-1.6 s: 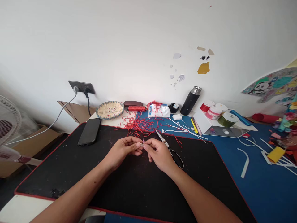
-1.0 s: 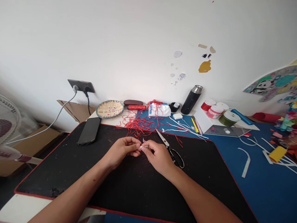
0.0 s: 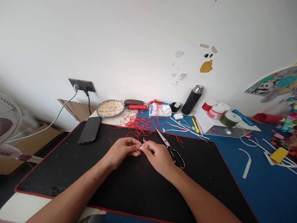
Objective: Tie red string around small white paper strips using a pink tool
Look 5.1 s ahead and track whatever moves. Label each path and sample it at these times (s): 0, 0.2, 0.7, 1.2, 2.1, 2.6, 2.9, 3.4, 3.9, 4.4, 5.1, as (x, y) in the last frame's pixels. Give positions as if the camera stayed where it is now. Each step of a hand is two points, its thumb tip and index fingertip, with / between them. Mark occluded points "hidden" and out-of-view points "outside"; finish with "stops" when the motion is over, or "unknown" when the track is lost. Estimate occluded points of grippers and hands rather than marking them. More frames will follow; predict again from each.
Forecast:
right hand: (143, 148)/(141, 149) (143, 147)/(141, 148) (144, 143)/(144, 147) (143, 144)/(144, 148) (144, 144)/(143, 149) (143, 145)/(142, 151) (144, 144)/(144, 152) (143, 146)/(141, 151) (143, 144)/(143, 152) (143, 145)/(142, 153) (142, 146)/(143, 154)

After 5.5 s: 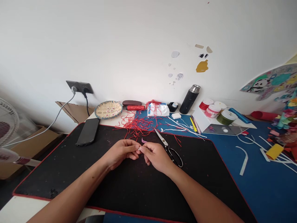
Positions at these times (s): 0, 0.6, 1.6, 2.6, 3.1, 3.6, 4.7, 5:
right hand: (139, 147)/(142, 156) (141, 146)/(142, 154) (142, 145)/(142, 153) (140, 147)/(140, 153) (140, 146)/(141, 153) (139, 146)/(140, 154) (139, 148)/(141, 158) (140, 147)/(139, 151)

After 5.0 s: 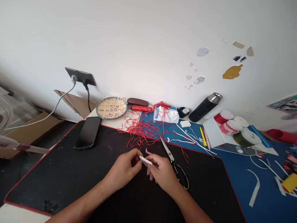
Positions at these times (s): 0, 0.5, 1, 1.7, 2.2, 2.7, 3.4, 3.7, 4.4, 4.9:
left hand: (141, 161)/(142, 162) (140, 161)/(141, 161) (143, 162)/(145, 164) (143, 159)/(145, 162) (143, 160)/(143, 165) (145, 160)/(145, 162) (147, 160)/(144, 162) (144, 156)/(142, 158) (149, 161)/(146, 164) (147, 159)/(144, 163)
right hand: (144, 160)/(142, 163) (145, 160)/(145, 163) (144, 161)/(146, 165) (144, 162)/(146, 166) (145, 160)/(145, 165) (144, 161)/(146, 168) (146, 159)/(147, 164) (152, 154)/(150, 158) (148, 156)/(148, 160) (147, 160)/(146, 159)

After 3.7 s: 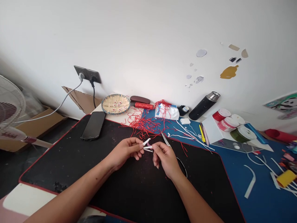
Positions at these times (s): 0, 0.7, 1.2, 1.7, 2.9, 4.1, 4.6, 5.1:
bundle of small white paper strips: (147, 146) (149, 149) (148, 146) (149, 148) (150, 152) (148, 150) stops
left hand: (146, 146)/(144, 148) (150, 150)/(147, 154) (148, 148)/(146, 153) (149, 152)/(147, 155) (151, 151)/(149, 156) (151, 151)/(146, 150) (150, 152)/(147, 147) (150, 150)/(148, 148)
right hand: (153, 144)/(151, 150) (150, 147)/(149, 151) (149, 149)/(147, 150) (150, 150)/(146, 147) (150, 148)/(148, 152) (149, 148)/(147, 150) stops

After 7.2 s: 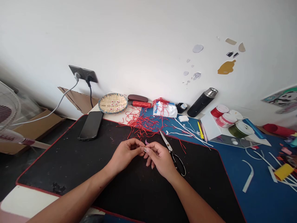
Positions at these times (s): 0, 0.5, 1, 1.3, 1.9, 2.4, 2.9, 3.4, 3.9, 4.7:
left hand: (147, 148)/(145, 148) (147, 147)/(144, 147) (148, 150)/(145, 151) (150, 154)/(146, 154) (147, 149)/(143, 149) (150, 152)/(146, 153) (149, 154)/(147, 152) (151, 152)/(147, 153) (150, 151)/(147, 153) (149, 146)/(147, 152)

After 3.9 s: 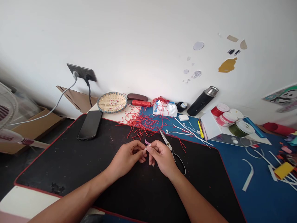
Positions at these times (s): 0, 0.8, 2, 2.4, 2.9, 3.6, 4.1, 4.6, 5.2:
left hand: (150, 150)/(146, 152) (149, 146)/(146, 152) (150, 150)/(146, 148) (149, 148)/(147, 146) (150, 148)/(146, 149) (146, 144)/(145, 147) stops

